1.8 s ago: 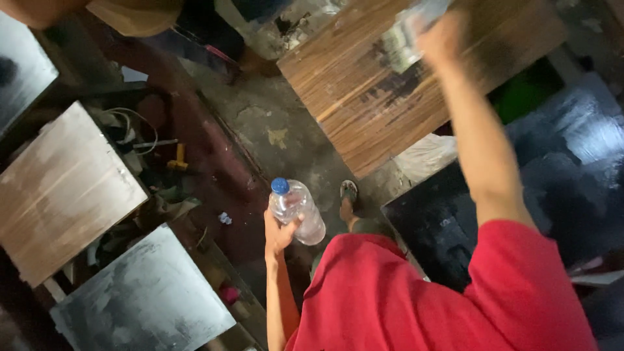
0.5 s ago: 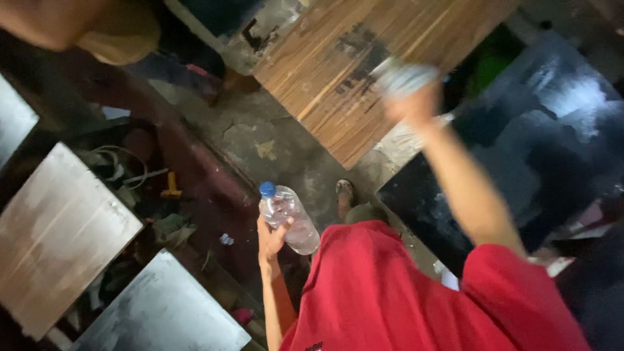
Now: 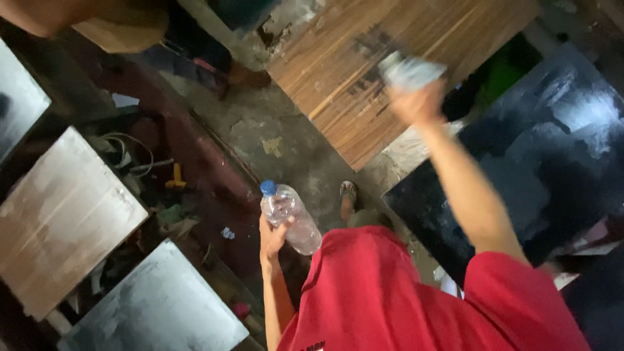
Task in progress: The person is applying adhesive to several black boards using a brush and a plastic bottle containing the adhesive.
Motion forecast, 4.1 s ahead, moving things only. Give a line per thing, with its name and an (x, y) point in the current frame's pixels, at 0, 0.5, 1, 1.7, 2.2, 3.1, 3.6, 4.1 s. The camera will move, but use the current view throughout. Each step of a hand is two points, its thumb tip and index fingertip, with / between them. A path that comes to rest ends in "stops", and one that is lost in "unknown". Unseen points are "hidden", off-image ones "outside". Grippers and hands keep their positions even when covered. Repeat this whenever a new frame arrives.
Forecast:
clear plastic bottle with blue cap: (292, 218) (286, 217) (280, 226) (287, 215) (280, 217) (285, 230) (292, 280) (315, 278)
wide brush with gray wrapped handle: (409, 72) (300, 75) outside (424, 81) (421, 83) (414, 85) (321, 207) (409, 275)
left hand: (295, 217)/(284, 197) (287, 210)/(281, 196) (279, 213)/(268, 200) (295, 204)/(285, 188) (284, 201)/(272, 190) (290, 233)/(281, 214) (296, 309)/(283, 287) (333, 328)/(317, 306)
right hand: (393, 84)/(401, 84) (313, 79)/(300, 76) (340, 5)/(338, 3) (429, 79)/(445, 70) unknown

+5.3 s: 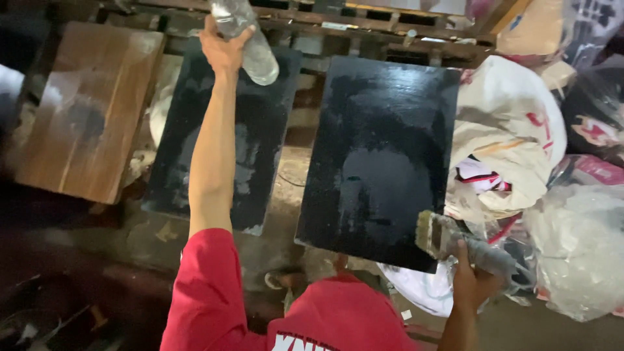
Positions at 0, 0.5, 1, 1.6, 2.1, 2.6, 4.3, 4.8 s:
clear plastic bottle with blue cap: (242, 35) (240, 26) (257, 36) (257, 36) (257, 36) (257, 36) (270, 31) (266, 28)
wide brush with gray wrapped handle: (468, 251) (406, 123) (364, 65) (375, 57) (375, 57) (375, 57) (382, 77) (309, 100)
left hand: (251, 28)/(220, 15) (255, 21)/(223, 8) (270, 219)/(258, 208) (276, 342)/(273, 330) outside outside (265, 53)/(237, 14) (256, 54)/(236, 28)
right hand: (464, 241)/(473, 246) (418, 114)/(428, 124) (368, 52)/(371, 63) (388, 66)/(384, 63) (321, 281)/(320, 281) (353, 280)/(356, 273) (388, 91)/(394, 77) unknown

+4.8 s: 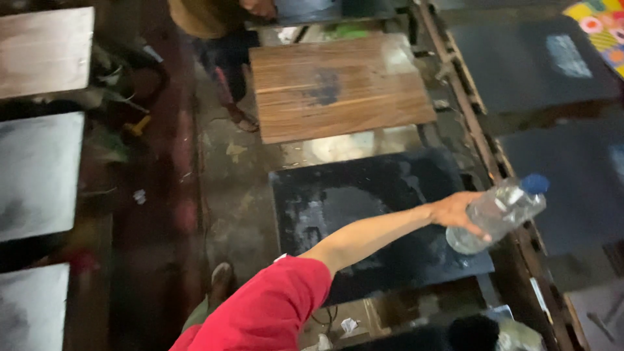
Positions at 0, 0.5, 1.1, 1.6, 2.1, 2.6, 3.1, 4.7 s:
clear plastic bottle with blue cap: (495, 214) (277, 154) (94, 108) (38, 52) outside outside outside outside
wide brush with gray wrapped handle: (443, 281) (383, 211) (160, 73) outside outside outside outside outside
left hand: (483, 242)/(495, 208) (222, 167)/(220, 131) (66, 77)/(51, 66) outside outside outside outside outside

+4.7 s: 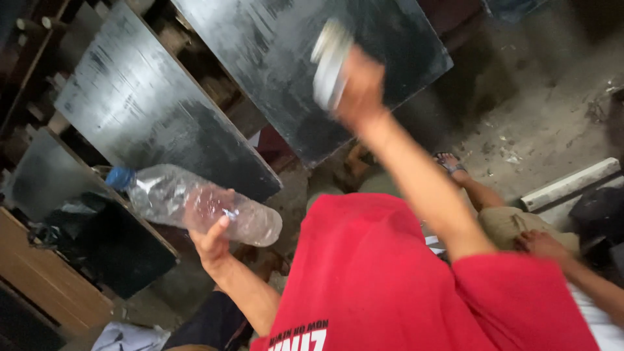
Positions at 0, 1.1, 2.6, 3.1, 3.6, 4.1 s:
clear plastic bottle with blue cap: (198, 205) outside (623, 47) outside outside outside
wide brush with gray wrapped handle: (331, 66) outside outside outside outside hidden
left hand: (223, 220)/(199, 190) (478, 3)/outside outside/(589, 49) outside outside outside
right hand: (330, 70)/(330, 66) outside outside outside outside unknown

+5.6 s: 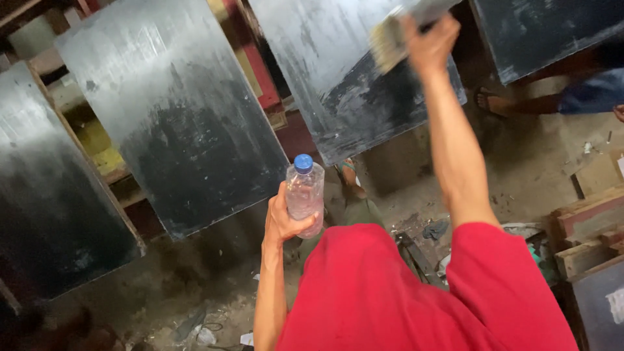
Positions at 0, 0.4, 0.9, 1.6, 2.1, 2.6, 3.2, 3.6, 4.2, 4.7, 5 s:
clear plastic bottle with blue cap: (304, 197) (296, 204) (372, 144) (551, 44) (542, 50) (528, 63) (520, 72) (535, 80) outside outside outside
wide brush with gray wrapped handle: (409, 24) (368, 90) (448, 118) outside outside outside (570, 25) (579, 46) outside outside outside
left hand: (314, 215)/(303, 190) (307, 224)/(292, 193) (384, 162)/(369, 132) (583, 29)/(551, 33) (557, 58)/(531, 34) (546, 76)/(512, 48) (535, 87)/(510, 71) (553, 99)/(526, 72) outside outside outside
right hand: (405, 15)/(428, 17) (359, 93)/(372, 94) (432, 119)/(445, 116) outside outside outside (569, 29)/(560, 17) (577, 45)/(571, 56) outside outside outside

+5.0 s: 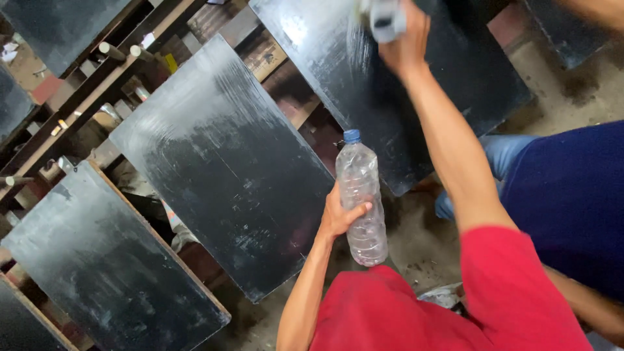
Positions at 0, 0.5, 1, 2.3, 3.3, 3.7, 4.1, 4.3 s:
clear plastic bottle with blue cap: (362, 201) (328, 267) outside outside outside outside outside outside
wide brush with gray wrapped handle: (382, 17) (452, 75) (390, 225) (234, 327) outside outside outside outside
left hand: (367, 205)/(357, 181) (337, 288)/(331, 254) outside outside outside outside outside outside
right hand: (384, 19)/(389, 17) (441, 83)/(445, 84) (371, 227)/(393, 229) (231, 343)/(250, 333) outside outside outside outside

